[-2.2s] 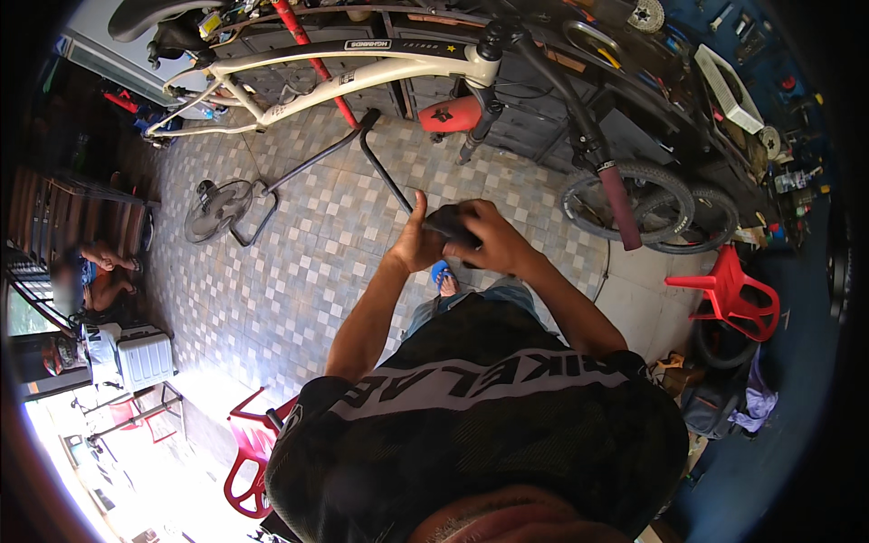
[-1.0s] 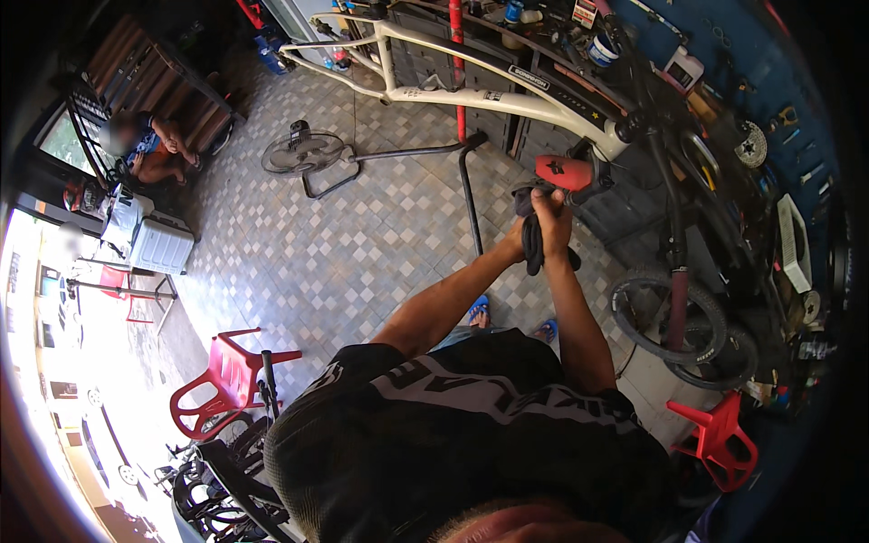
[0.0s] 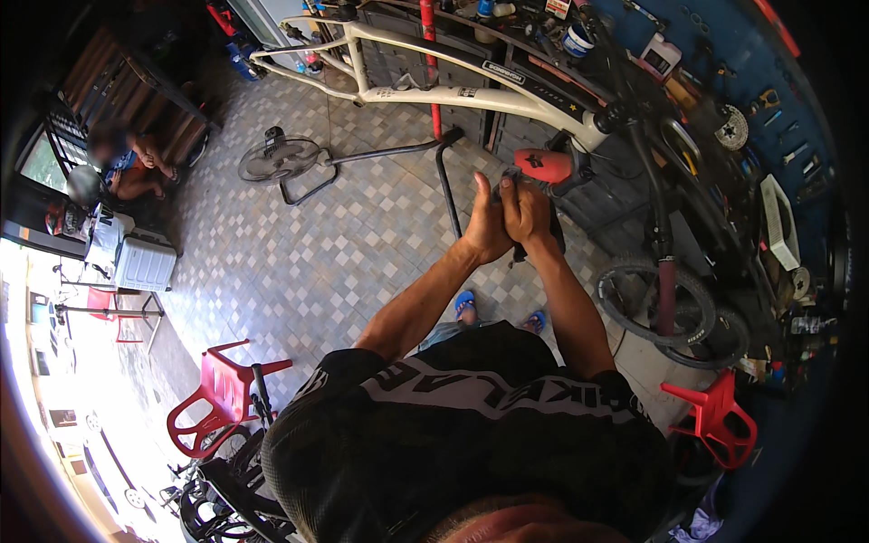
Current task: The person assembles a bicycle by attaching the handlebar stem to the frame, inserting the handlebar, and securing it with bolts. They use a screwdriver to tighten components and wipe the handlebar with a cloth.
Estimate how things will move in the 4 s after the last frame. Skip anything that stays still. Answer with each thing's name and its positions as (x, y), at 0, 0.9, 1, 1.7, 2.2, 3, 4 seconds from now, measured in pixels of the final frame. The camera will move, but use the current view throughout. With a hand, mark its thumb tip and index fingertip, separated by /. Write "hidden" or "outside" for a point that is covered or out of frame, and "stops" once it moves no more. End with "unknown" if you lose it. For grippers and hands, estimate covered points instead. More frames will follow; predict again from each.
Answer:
dark cloth: (540, 225) (626, 328) (646, 321) (707, 241) hidden hidden hidden
cream bicycle frame with handlebar and saddle: (455, 95) (455, 95) (455, 95) (455, 95) (455, 95) (432, 96) (366, 67)
left hand: (474, 175)/(535, 189) (544, 252)/(539, 253) (553, 255)/(547, 253) (560, 250)/(550, 245) (399, 200)/(395, 194) (333, 24)/(317, 14) (297, 58)/(301, 52)
right hand: (503, 182)/(507, 199) (625, 329)/(635, 322) (649, 324)/(660, 314) (704, 241)/(716, 230) (552, 288)/(556, 277) (509, 106)/(497, 102) (476, 119)/(467, 119)

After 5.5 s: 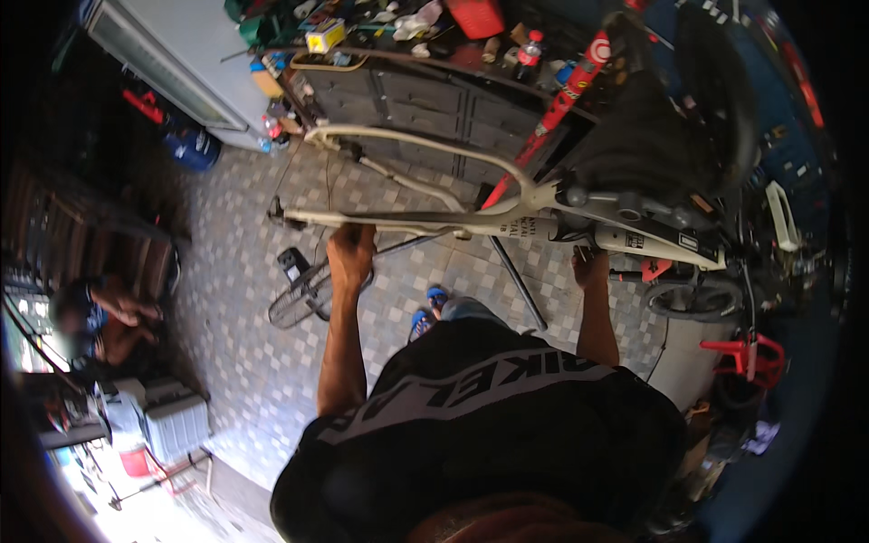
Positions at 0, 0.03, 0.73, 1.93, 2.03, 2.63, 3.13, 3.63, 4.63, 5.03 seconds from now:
cream bicycle frame with handlebar and saddle: (559, 232) (561, 230) (584, 238) (585, 373) (582, 371) (562, 339) (563, 320) (649, 364) (647, 278) (657, 286)
red bike repair stand: (550, 122) (550, 122) (531, 258) (410, 258) (386, 285) (358, 382) (534, 342) (554, 379) (534, 347) (534, 347)
left hand: (373, 215)/(372, 227) (381, 221)/(378, 233) (608, 184)/(587, 151) (512, 439)/(492, 441) (506, 449)/(490, 449) (544, 441)/(530, 454) (576, 375)/(558, 380) (603, 392)/(571, 397) (603, 329)/(571, 364) (642, 317)/(624, 318)
right hand: (606, 242)/(593, 238) (609, 243)/(596, 240) (628, 222)/(615, 210) (575, 232)/(581, 251) (558, 229)/(563, 245) (465, 213)/(469, 233) (489, 191)/(484, 200) (583, 259)/(577, 264) (726, 216)/(728, 209) (734, 197)/(735, 191)

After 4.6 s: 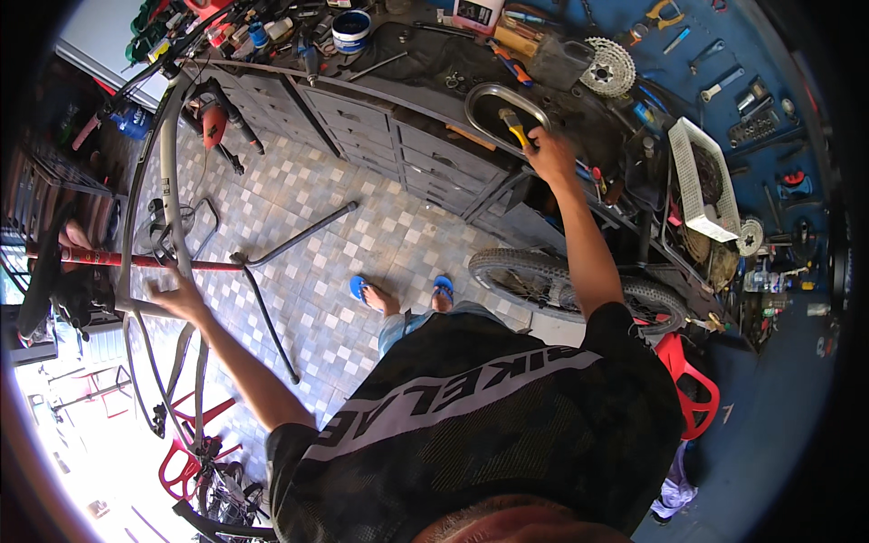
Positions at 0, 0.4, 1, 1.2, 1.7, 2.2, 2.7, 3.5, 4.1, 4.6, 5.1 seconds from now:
cream bicycle frame with handlebar and saddle: (172, 210) (179, 219) (179, 219) (179, 219) (179, 219) (179, 219) (179, 219) (179, 219) (179, 289) (180, 298) (179, 296)
yellow-handled brush: (517, 130) (534, 112) (550, 128) (549, 131) (554, 121) (564, 122) (559, 125) (492, 147) (223, 309) (224, 319) (227, 329)
left hand: (174, 257)/(152, 278) (303, 273)/(280, 270) (316, 290)/(295, 283) (320, 289)/(299, 283) (323, 294)/(302, 287) (328, 297)/(308, 291) (332, 316)/(314, 310) (272, 350)/(262, 346) (210, 357)/(212, 369) stops
right hand: (528, 147)/(534, 136) (543, 114)/(550, 106) (556, 111)/(565, 112) (552, 113)/(562, 115) (539, 119)/(548, 119) (551, 113)/(559, 112) (549, 116)/(553, 117) (479, 147)/(477, 138) (221, 312)/(222, 308) (221, 324)/(220, 320) (223, 331)/(222, 325)

